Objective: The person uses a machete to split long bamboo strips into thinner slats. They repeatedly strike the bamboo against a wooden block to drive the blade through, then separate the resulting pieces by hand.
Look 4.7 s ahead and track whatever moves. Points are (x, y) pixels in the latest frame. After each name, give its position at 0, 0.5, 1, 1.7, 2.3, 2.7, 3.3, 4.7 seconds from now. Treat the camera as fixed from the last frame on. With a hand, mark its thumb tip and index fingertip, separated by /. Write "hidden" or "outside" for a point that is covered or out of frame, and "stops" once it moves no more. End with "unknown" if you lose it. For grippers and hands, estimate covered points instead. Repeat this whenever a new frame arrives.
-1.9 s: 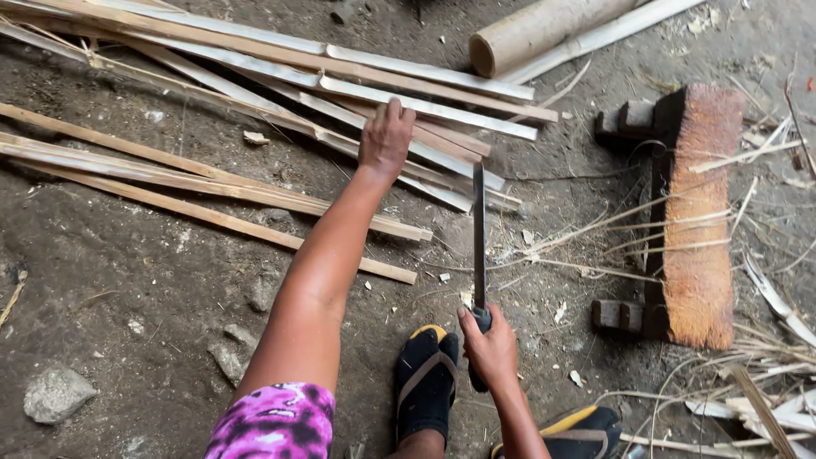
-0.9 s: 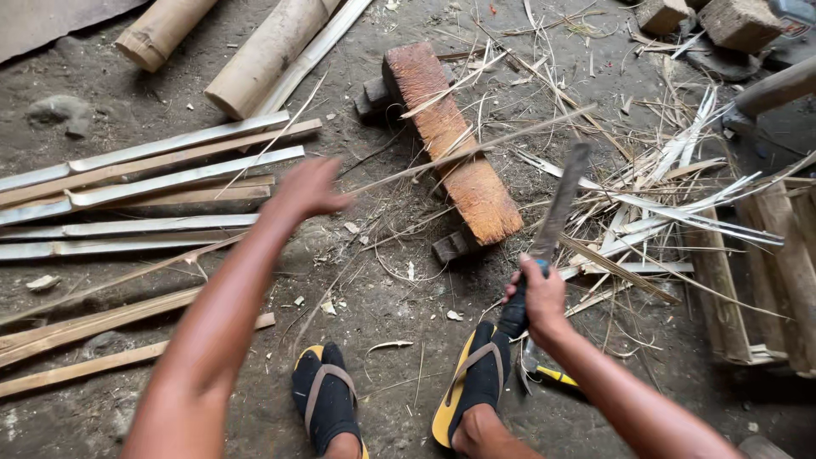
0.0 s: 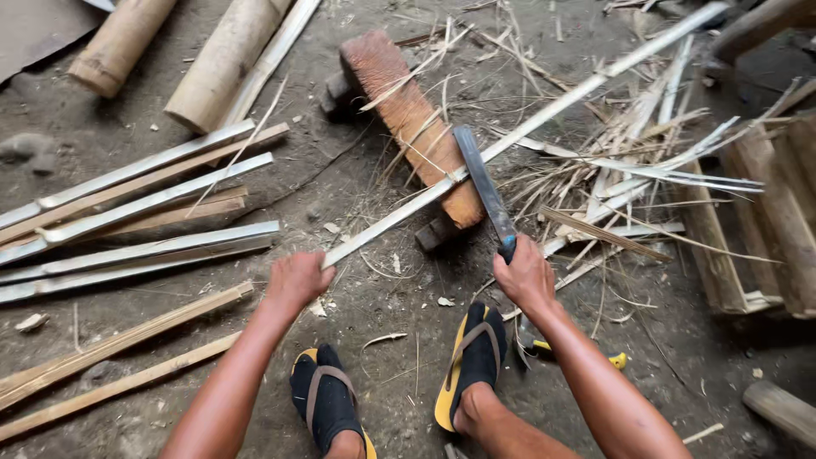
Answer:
machete with dark handle: (491, 204) (423, 258) (469, 218) (466, 211) (463, 207) (467, 201) (488, 209) (499, 188)
long bamboo strip: (510, 138) (477, 170) (470, 176) (473, 177) (454, 179) (406, 210) (385, 239) (312, 257)
left hand: (330, 262)/(319, 266) (353, 274)/(345, 278) (339, 281)/(335, 284) (325, 279)/(322, 282) (373, 247)/(360, 240) (294, 279)/(289, 288) (390, 246)/(373, 242) (356, 251)/(344, 239)
right hand: (500, 252)/(519, 239) (474, 284)/(491, 273) (486, 268)/(500, 259) (479, 266)/(494, 254) (492, 269)/(499, 251) (497, 260)/(503, 240) (504, 275)/(513, 260) (511, 241)/(518, 231)

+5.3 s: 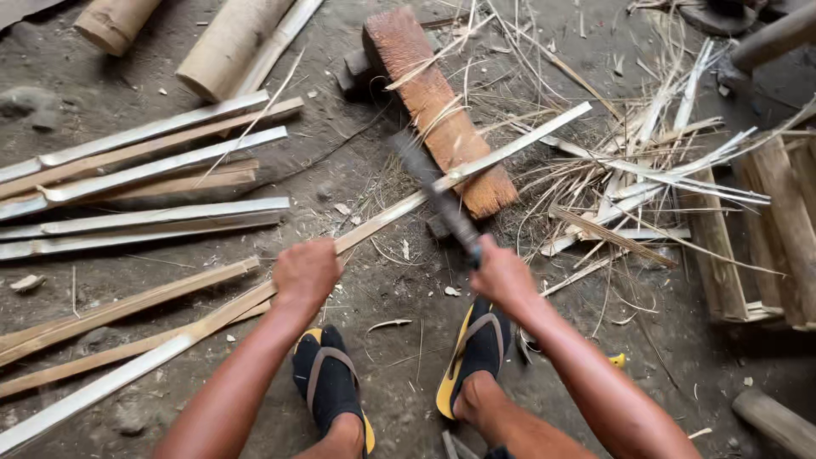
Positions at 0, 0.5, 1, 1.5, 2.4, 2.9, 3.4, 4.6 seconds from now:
machete with dark handle: (450, 213) (545, 154) (504, 184) (445, 243) (547, 240) (511, 198) (501, 187) (511, 175)
long bamboo strip: (293, 273) (295, 259) (287, 278) (285, 293) (349, 236) (399, 193) (452, 157) (461, 166)
left hand: (319, 250)/(318, 253) (353, 249)/(340, 234) (337, 243)/(330, 243) (325, 270)/(320, 270) (421, 218)/(399, 170) (388, 191)/(385, 182) (344, 244)/(343, 238) (345, 251)/(327, 269)
right hand: (483, 268)/(493, 250) (548, 224)/(555, 218) (517, 244)/(524, 234) (515, 275)/(506, 250) (514, 256)/(518, 258) (484, 245)/(496, 247) (509, 236)/(532, 235) (515, 234)/(534, 230)

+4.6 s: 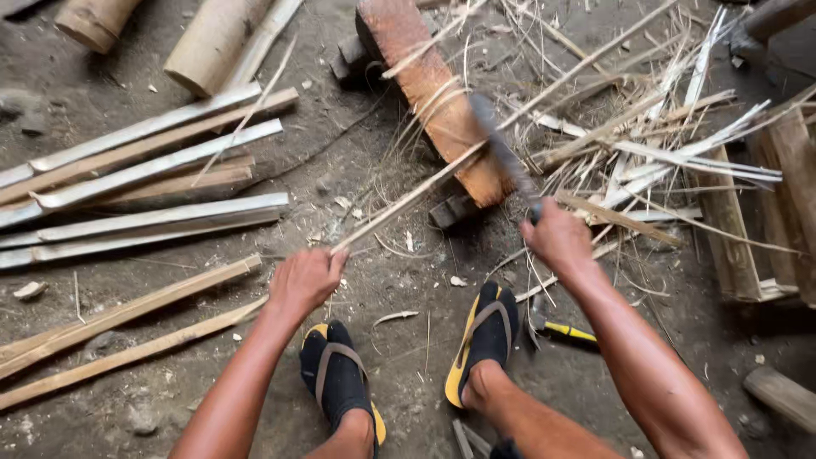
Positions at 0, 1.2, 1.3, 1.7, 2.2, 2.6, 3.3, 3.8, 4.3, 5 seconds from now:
machete with dark handle: (513, 166) (411, 231) (455, 186) (533, 156) (564, 128) (411, 243) (441, 204) (542, 152) (438, 191) (498, 163)
long bamboo strip: (462, 158) (479, 150) (472, 151) (455, 169) (437, 170) (464, 158) (443, 161) (443, 164) (436, 160) (435, 172)
left hand: (346, 247)/(329, 266) (351, 237)/(338, 250) (354, 237)/(338, 254) (306, 261)/(287, 272) (262, 287)/(237, 293) (355, 244)/(349, 249) (322, 266)/(312, 270) (264, 277)/(255, 287) (360, 236)/(344, 265) (380, 217)/(367, 229)
right hand: (519, 226)/(538, 221) (461, 275)/(472, 242) (483, 251)/(500, 239) (533, 213)/(553, 209) (575, 189)/(595, 184) (460, 279)/(479, 256) (493, 246)/(499, 225) (552, 215)/(567, 202) (461, 261)/(480, 239) (502, 229)/(525, 221)

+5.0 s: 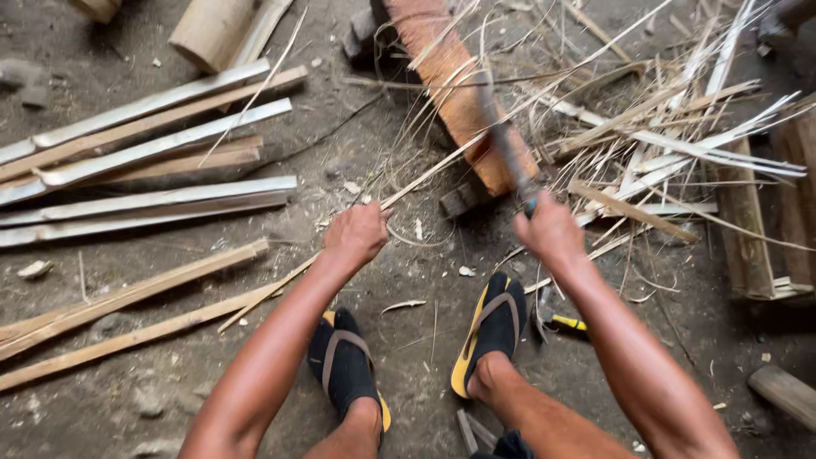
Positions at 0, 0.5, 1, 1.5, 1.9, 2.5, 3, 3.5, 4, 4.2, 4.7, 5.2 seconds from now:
machete with dark handle: (510, 156) (420, 221) (540, 137) (527, 133) (528, 146) (475, 181) (459, 199) (518, 144) (562, 138) (435, 225) (477, 196) (456, 208)
long bamboo strip: (446, 162) (426, 172) (389, 193) (353, 216) (356, 220) (361, 229) (357, 231) (375, 207) (309, 244) (315, 243) (338, 247) (330, 243)
left hand: (388, 206)/(374, 217) (366, 224)/(355, 234) (397, 205)/(378, 203) (333, 234)/(327, 242) (328, 241)/(323, 250) (363, 235)/(346, 250) (354, 241)/(337, 254) (404, 214)/(385, 213) (325, 243)/(314, 248) (342, 235)/(327, 244) (373, 225)/(368, 226) (341, 239)/(334, 240)
right hand: (511, 223)/(534, 215) (471, 263)/(487, 237) (545, 197)/(570, 192) (544, 207)/(562, 202) (528, 218)/(549, 207) (502, 243)/(518, 230) (501, 245)/(516, 233) (530, 212)/(555, 203) (562, 205)/(578, 201) (500, 252)/(505, 230) (504, 264)/(520, 245) (503, 257)/(517, 234)

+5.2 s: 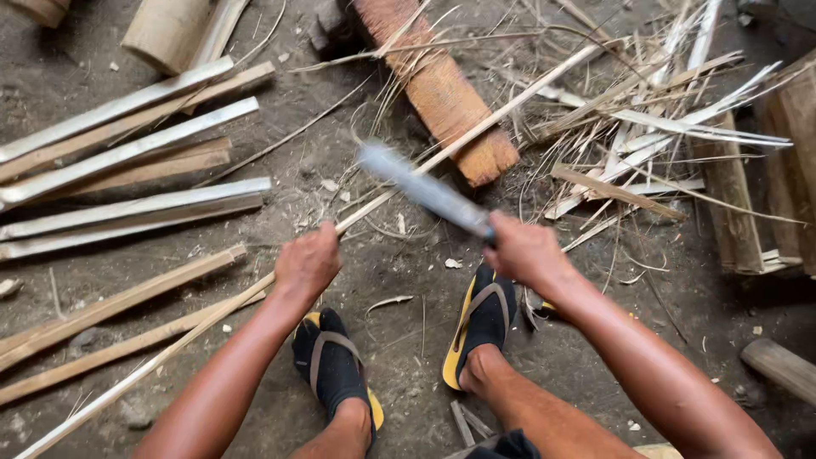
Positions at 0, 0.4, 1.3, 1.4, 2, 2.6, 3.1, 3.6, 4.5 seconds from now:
machete with dark handle: (441, 201) (522, 132) (493, 190) (419, 233) (432, 211) (486, 148) (411, 224) (505, 156) (490, 146)
long bamboo strip: (316, 246) (300, 259) (331, 239) (339, 242) (330, 245) (289, 255) (322, 256) (285, 275) (279, 276)
left hand: (327, 241)/(320, 243) (299, 257)/(295, 268) (370, 221)/(354, 242) (374, 222)/(371, 230) (354, 231)/(345, 253) (307, 242)/(290, 268) (355, 226)/(355, 234) (314, 255)/(307, 261) (299, 263)/(294, 266)
right hand: (492, 249)/(505, 225) (544, 196)/(560, 191) (501, 234)/(523, 237) (465, 265)/(492, 252) (461, 253)/(487, 237) (512, 199)/(530, 196) (459, 251)/(484, 239) (515, 200)/(541, 196) (523, 203)/(540, 195)

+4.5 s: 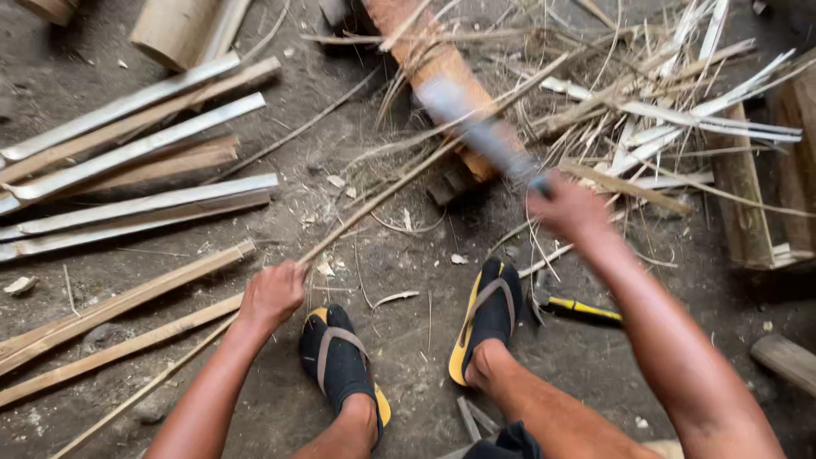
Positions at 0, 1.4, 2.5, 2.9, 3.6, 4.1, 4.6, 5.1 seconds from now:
machete with dark handle: (495, 147) (442, 145) (507, 191) (440, 263) (421, 325) (428, 305) (433, 281) (452, 226)
long bamboo strip: (287, 275) (305, 195) (339, 12) (146, 133) (199, 382) (220, 380) (178, 348) (288, 252)
left hand: (306, 262)/(302, 267) (328, 168)/(323, 182) outside outside/(178, 40) (147, 290)/(247, 360) (207, 296)/(275, 359) (185, 261)/(263, 327) (246, 151)/(310, 232)
right hand: (528, 203)/(545, 195) (425, 175)/(430, 181) (521, 246)/(526, 235) (446, 324)/(459, 301) (420, 408)/(439, 374) (427, 387)/(451, 356) (431, 343)/(452, 316) (443, 269)/(454, 266)

